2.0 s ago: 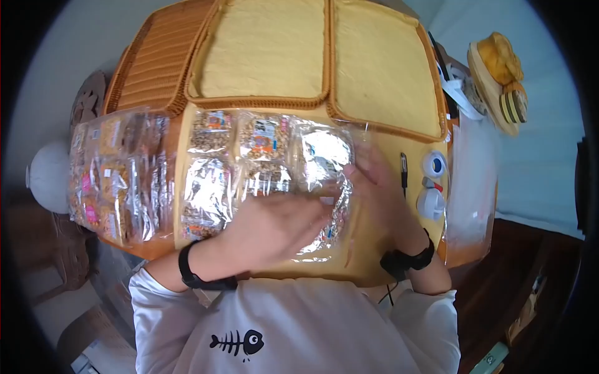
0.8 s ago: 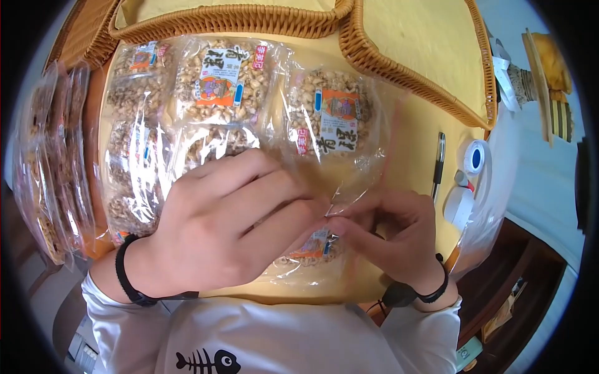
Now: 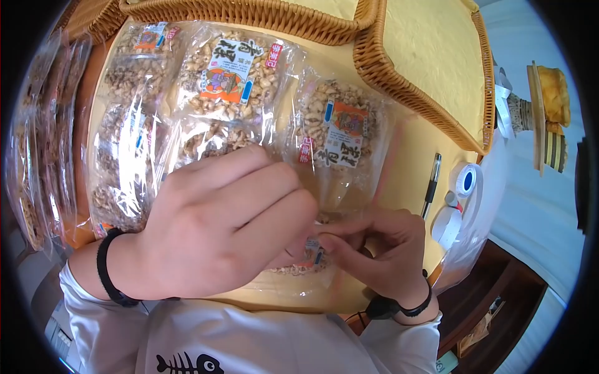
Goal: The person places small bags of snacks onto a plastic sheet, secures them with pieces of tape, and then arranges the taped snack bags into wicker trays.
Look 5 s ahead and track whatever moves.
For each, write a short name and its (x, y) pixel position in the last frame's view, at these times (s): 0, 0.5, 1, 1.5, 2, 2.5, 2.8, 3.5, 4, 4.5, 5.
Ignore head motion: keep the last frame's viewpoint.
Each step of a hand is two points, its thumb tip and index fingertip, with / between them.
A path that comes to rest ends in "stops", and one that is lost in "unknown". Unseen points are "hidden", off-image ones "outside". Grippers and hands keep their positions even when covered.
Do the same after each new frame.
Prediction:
wrapped round grain snack: (341, 124) (341, 124) (341, 124) (341, 124) (341, 124) (341, 124) (341, 124) (341, 124) (344, 129) (473, 188) (313, 166)
wrapped round grain snack: (301, 254) (301, 254) (301, 254) (301, 254) (301, 254) (301, 254) (301, 254) (340, 216) (335, 215) (463, 266) (317, 308)
large clear plastic bag: (243, 161) (248, 164) (247, 167) (247, 167) (247, 167) (238, 169) (236, 171) (231, 166) (234, 163) (240, 165) (226, 165)
small white sticker: hidden (329, 242) (328, 251) (491, 141) (486, 139) (482, 150) hidden hidden hidden hidden hidden
left hand: (275, 223)/(286, 217) (293, 227)/(275, 215) (299, 246)/(281, 224) (302, 223)/(280, 225) (309, 222)/(285, 224) (299, 210)/(305, 204) (299, 204)/(315, 196) (288, 210)/(308, 182) (299, 204)/(337, 120) (309, 216)/(344, 129) (310, 287)/(312, 136)
right hand: (325, 243)/(320, 229) (390, 235)/(380, 218) (356, 251)/(341, 239) (496, 145)/(492, 146) (487, 141)/(482, 144) (490, 142)/(491, 151) (428, 227)/(420, 206) (383, 207)/(387, 196) (345, 189)/(349, 149) (474, 245)/(478, 201) (365, 281)/(379, 141)

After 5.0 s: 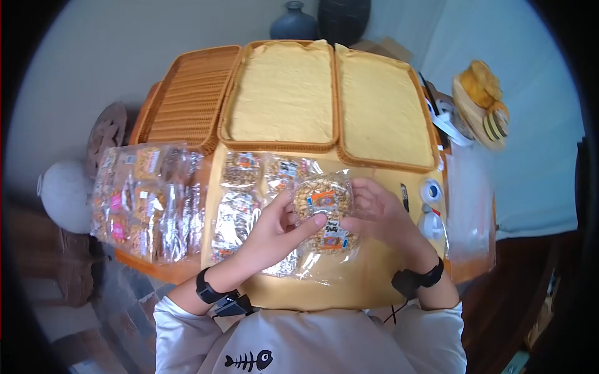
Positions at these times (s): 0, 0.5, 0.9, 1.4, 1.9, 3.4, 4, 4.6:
wrapped round grain snack: (323, 198) (174, 83) (194, 99) (198, 94) (209, 95) stops
wrapped round grain snack: (331, 236) (185, 111) (189, 130) (190, 129) (198, 130) stops
wrapped round grain snack: (287, 209) (287, 209) (287, 209) (287, 209) (287, 209) (399, 188) (190, 116) (168, 127)
left hand: (324, 219)/(318, 188) (173, 92)/(172, 85) (187, 112)/(187, 104) (192, 112)/(196, 99) (192, 122)/(192, 106) (250, 215)/(251, 189) (185, 94)/(192, 86) (177, 111)/(183, 105)
right hand: (342, 220)/(339, 185) (348, 229)/(334, 215) (346, 234)/(334, 218) (348, 230)/(335, 216) (348, 228)/(337, 216) (416, 194)/(414, 201) (374, 198)/(367, 186) (341, 237)/(339, 227)

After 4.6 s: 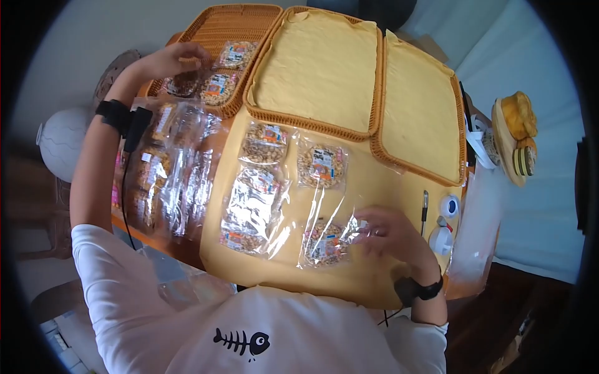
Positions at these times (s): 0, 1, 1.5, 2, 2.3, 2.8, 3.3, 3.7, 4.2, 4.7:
wrapped round grain snack: (325, 243) (402, 221) (165, 47) (161, 79) (162, 79) (164, 80) (162, 74) (204, 40) (202, 57) (202, 56)
left hand: (199, 65)/(207, 60) (385, 234)/(400, 190) (162, 44)/(157, 33) (159, 72)/(152, 67) (160, 71)/(155, 68) (163, 76)/(155, 75) (157, 67)/(150, 62) (195, 37)/(189, 35) (195, 57)/(189, 59) (265, 146)/(269, 132)
right hand: (360, 237)/(358, 225) (431, 224)/(442, 219) (403, 212)/(406, 209) (397, 208)/(398, 203) (392, 209)/(392, 206) (388, 207)/(388, 204) (389, 205)/(388, 204) (390, 206)/(390, 202) (394, 213)/(392, 210) (360, 199)/(350, 192)

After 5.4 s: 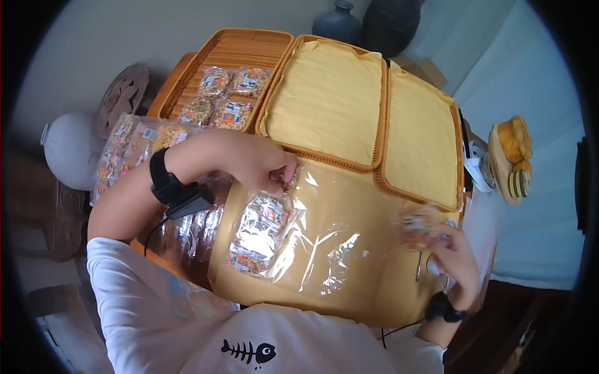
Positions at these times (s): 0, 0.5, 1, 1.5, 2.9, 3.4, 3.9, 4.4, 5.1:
wrapped round grain snack: (419, 227) (368, 210) (255, 51) (267, 59) stops
wrapped round grain snack: (266, 215) (266, 215) (266, 215) (266, 215) (295, 228) (462, 189) (354, 136) (226, 48) (235, 51)
wrapped round grain snack: (275, 174) (275, 174) (275, 174) (275, 174) (275, 174) (298, 204) (304, 194) stops
wrapped round grain snack: (251, 256) (251, 256) (251, 256) (251, 256) (251, 256) (295, 272) stops
large clear plastic bag: (314, 232) (316, 232) (316, 232) (316, 232) (303, 220) (351, 234) stops
left hand: (277, 195)/(280, 179) (363, 202)/(366, 175) (251, 37)/(253, 34) (271, 71)/(275, 54) (243, 191)/(245, 165) (313, 212)/(315, 185) (337, 125)/(343, 107) (217, 40)/(221, 33) (220, 62)/(233, 43)
right hand: (423, 240)/(422, 233) (390, 236)/(386, 214) (400, 253)/(394, 249) (367, 239)/(354, 229) (325, 224)/(317, 219) (488, 200)/(488, 201) (439, 204)/(437, 198) (418, 240)/(411, 235) (362, 237)/(351, 225)

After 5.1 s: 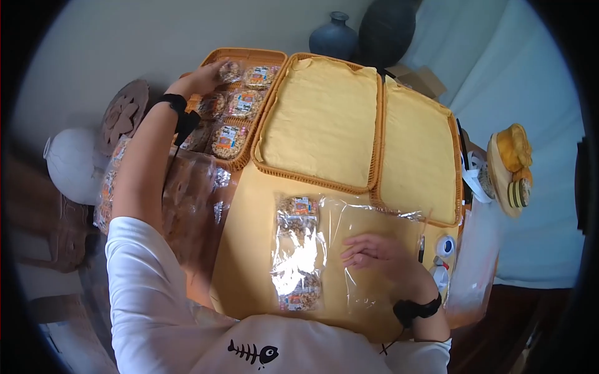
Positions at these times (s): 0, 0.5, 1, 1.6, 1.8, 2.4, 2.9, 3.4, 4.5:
wrapped round grain snack: (299, 215) (299, 215) (299, 215) (299, 215) (299, 215) (299, 215) (320, 255) (487, 240) (168, 126)
large clear plastic bag: (346, 254) (346, 254) (343, 259) (344, 258) (347, 260) (339, 269) (335, 268) stops
left hand: (215, 83)/(228, 63) (226, 77)/(234, 65) (282, 198)/(281, 184) (281, 228)/(292, 192) (279, 231)/(294, 196) (286, 226)/(295, 210) (293, 227)/(299, 221) (320, 224)/(330, 181) (171, 119)/(172, 101)
right hand: (356, 258)/(346, 246) (395, 255)/(387, 243) (352, 238)/(343, 230) (399, 229)/(401, 226) (407, 237)/(406, 232) (363, 280)/(349, 252) (333, 269)/(338, 266) (502, 249)/(504, 240) (390, 273)/(386, 274)

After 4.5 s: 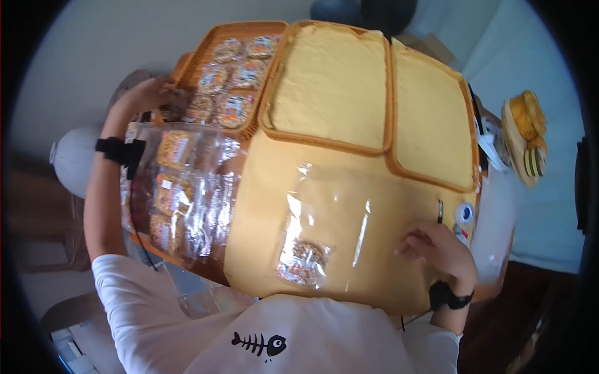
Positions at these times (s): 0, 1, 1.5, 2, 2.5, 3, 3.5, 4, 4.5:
wrapped round grain snack: (303, 263) (303, 263) (303, 263) (303, 263) (387, 257) (398, 232) (174, 63) (194, 70) (184, 72)
left hand: (174, 97)/(173, 80) (303, 189)/(295, 171) (305, 189)/(298, 176) (316, 184)/(309, 185) (307, 192)/(303, 186) (372, 233)/(379, 173) (178, 57)/(171, 37) (213, 65)/(212, 49) (319, 204)/(328, 178)
right hand: (410, 241)/(406, 242) (409, 223)/(422, 213) (431, 216)/(419, 212) (343, 271)/(335, 263) (425, 248)/(424, 242) (448, 220)/(448, 220) (432, 223)/(429, 217) (428, 234)/(433, 228) (422, 227)/(430, 223)

